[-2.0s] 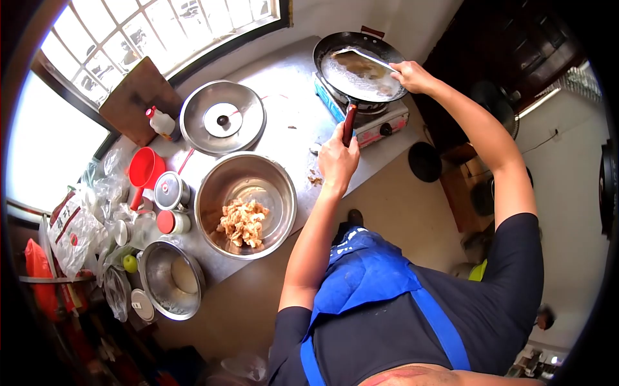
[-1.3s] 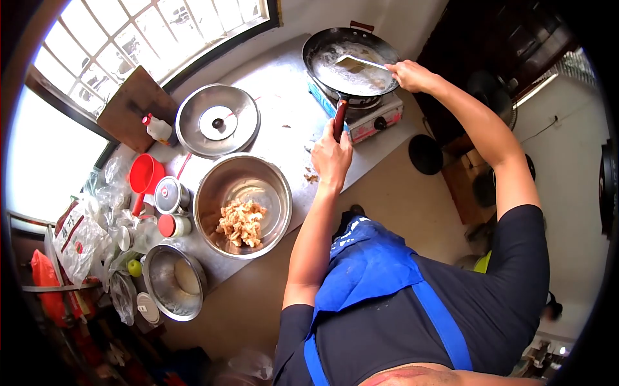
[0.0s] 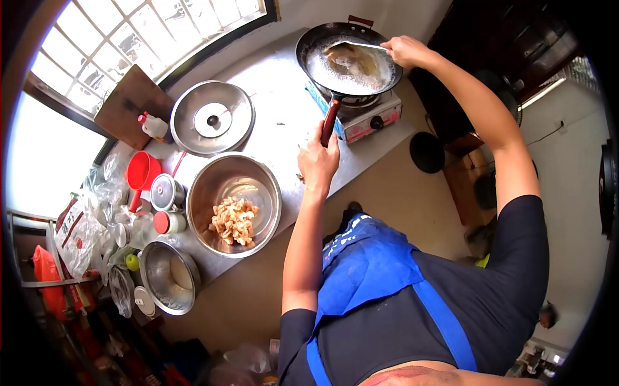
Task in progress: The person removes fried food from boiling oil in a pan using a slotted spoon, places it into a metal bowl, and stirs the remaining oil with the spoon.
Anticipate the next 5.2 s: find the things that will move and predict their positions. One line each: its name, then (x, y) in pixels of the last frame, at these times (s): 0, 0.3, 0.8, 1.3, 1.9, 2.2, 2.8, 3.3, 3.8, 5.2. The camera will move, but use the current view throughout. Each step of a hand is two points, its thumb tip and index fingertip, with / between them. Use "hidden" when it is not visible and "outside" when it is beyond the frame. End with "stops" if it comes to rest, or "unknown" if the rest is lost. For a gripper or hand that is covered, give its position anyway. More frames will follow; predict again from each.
long-handled metal slotted spoon: (362, 44) (364, 46) (384, 61) (399, 78) (408, 61) (405, 73) (385, 74) (388, 77) (390, 50) (361, 76)
right hand: (389, 51)/(386, 48) (389, 47)/(383, 46) (411, 66)/(405, 61) (436, 87)/(426, 83) (432, 72)/(425, 70) (431, 81)/(426, 87) (411, 87)/(403, 85) (408, 85)/(402, 90) (414, 64)/(408, 62) (381, 93)/(380, 92)

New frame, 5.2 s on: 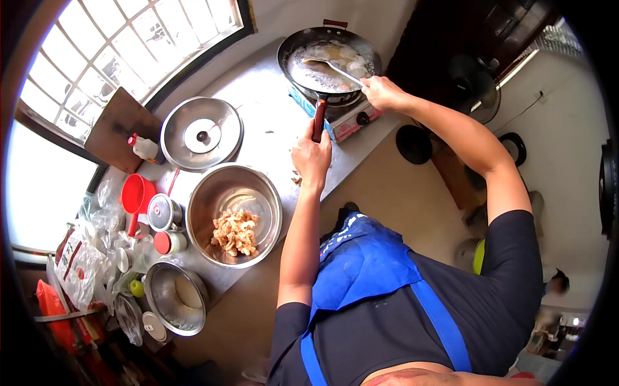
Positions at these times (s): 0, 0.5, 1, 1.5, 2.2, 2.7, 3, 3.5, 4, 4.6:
long-handled metal slotted spoon: (342, 73) (351, 89) (372, 54) (345, 57) (363, 72) (390, 75) (394, 59) (380, 60) (374, 60) (368, 67)
right hand: (364, 87)/(363, 86) (375, 102)/(374, 105) (399, 69)/(393, 62) (369, 61)/(362, 59) (391, 78)/(382, 75) (429, 83)/(415, 78) (430, 75)/(421, 70) (402, 65)/(399, 71) (397, 67)/(393, 72) (394, 75)/(387, 77)

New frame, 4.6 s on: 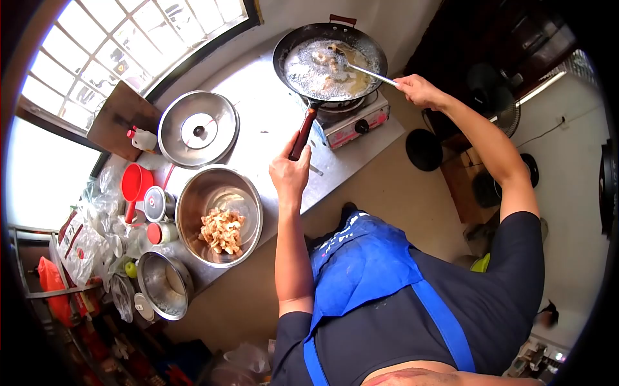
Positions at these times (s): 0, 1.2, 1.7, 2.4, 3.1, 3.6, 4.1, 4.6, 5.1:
long-handled metal slotted spoon: (369, 73) (362, 98) (364, 98) (364, 95) (356, 86) (352, 84) (346, 100) (345, 118) (344, 124)
large steel mixing bowl: (219, 216) (219, 216) (219, 216) (219, 216) (227, 210) (239, 202) (245, 194) (252, 182) (251, 180)
scoop of fried food pieces: hidden (315, 84) (314, 87) (313, 85) (304, 84) (297, 86) (292, 102) (291, 117) (290, 122)
left hand: (306, 147)/(294, 132) (308, 147)/(295, 135) (288, 170)/(287, 168) (239, 254)/(245, 253) (248, 247)/(244, 245) (255, 243)/(252, 240) (259, 235)/(258, 234) (263, 223)/(262, 223) (263, 220)/(262, 219)
right hand: (397, 85)/(390, 85) (401, 116)/(392, 113) (403, 116)/(394, 113) (401, 111)/(393, 115) (394, 101)/(392, 108) (393, 96)/(386, 97) (392, 114)/(384, 109) (392, 134)/(386, 127) (390, 142)/(384, 132)

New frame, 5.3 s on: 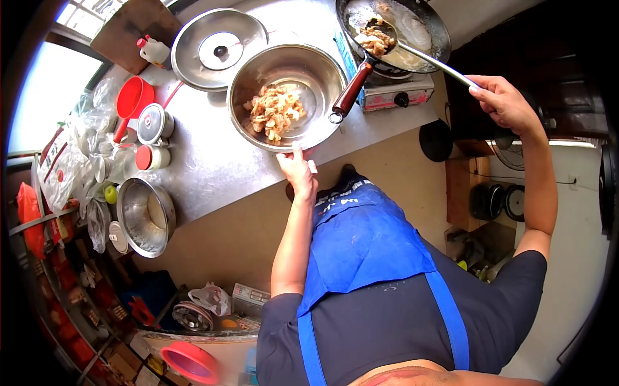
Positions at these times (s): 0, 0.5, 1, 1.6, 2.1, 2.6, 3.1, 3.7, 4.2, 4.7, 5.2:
long-handled metal slotted spoon: (428, 59) (430, 59) (433, 72) (449, 61) (457, 70) (457, 72) (456, 74) (453, 69) (360, 77) (315, 92) (318, 118)
scoop of fried food pieces: (374, 40) (374, 39) (378, 45) (393, 20) (396, 35) (395, 39) (395, 43) (393, 35) (292, 65) (266, 108) hidden
left hand: (294, 142)/(291, 143) (293, 143)/(289, 143) (293, 143)/(289, 143) (293, 142)/(289, 141) (291, 142)/(289, 141) (293, 141)/(291, 142) (294, 140)/(293, 142) (294, 139)/(293, 141) (287, 143)/(284, 146) (279, 153)/(279, 161) (293, 170)/(305, 174)
right hand: (472, 88)/(461, 81) (471, 88)/(460, 79) (480, 99)/(467, 98) (501, 102)/(483, 97) (511, 100)/(494, 100) unknown

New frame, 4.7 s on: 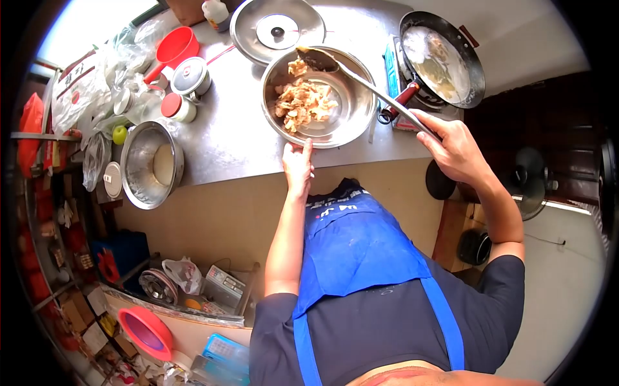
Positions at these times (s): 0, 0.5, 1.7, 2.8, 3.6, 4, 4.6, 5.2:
long-handled metal slotted spoon: (372, 89) (369, 111) (303, 147) (276, 149) (277, 140) (301, 122) (311, 103) (365, 95)
small metal spoon: (372, 130) hidden (386, 129) (310, 83) (354, 99) (384, 136) (399, 132) (399, 132)
left hand: (310, 139)/(306, 147) (326, 154)/(333, 162) (305, 184)/(299, 196) (271, 191)/(265, 180) (277, 181)/(275, 176) (298, 161)/(301, 160) (321, 139)/(321, 148) (397, 145)/(393, 142)
right hand: (423, 135)/(413, 113) (411, 168)/(404, 142) (387, 134)/(390, 134) (321, 91)/(322, 91) (363, 113)/(361, 115) (389, 144)/(389, 147) (397, 151)/(396, 144) (382, 178)/(378, 164)

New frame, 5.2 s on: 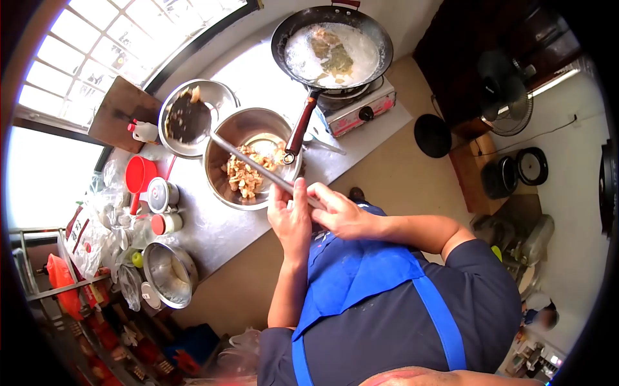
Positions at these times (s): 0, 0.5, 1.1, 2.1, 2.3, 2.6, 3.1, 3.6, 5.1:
long-handled metal slotted spoon: (247, 161) (372, 36) (366, 46) (363, 44) (353, 51) (346, 58) (348, 69) (375, 52) (350, 70)
left hand: (297, 182)/(298, 178) (318, 185)/(319, 187) (306, 143)/(289, 132) (300, 142)/(289, 130) stops
right hand: (306, 215)/(299, 204) (404, 66)/(405, 58) (390, 64)/(392, 67) (388, 66)/(386, 57) (380, 76)/(378, 67) (372, 87)/(372, 77) (375, 103)/(374, 91) (400, 79)/(401, 71) (371, 90)/(373, 96)

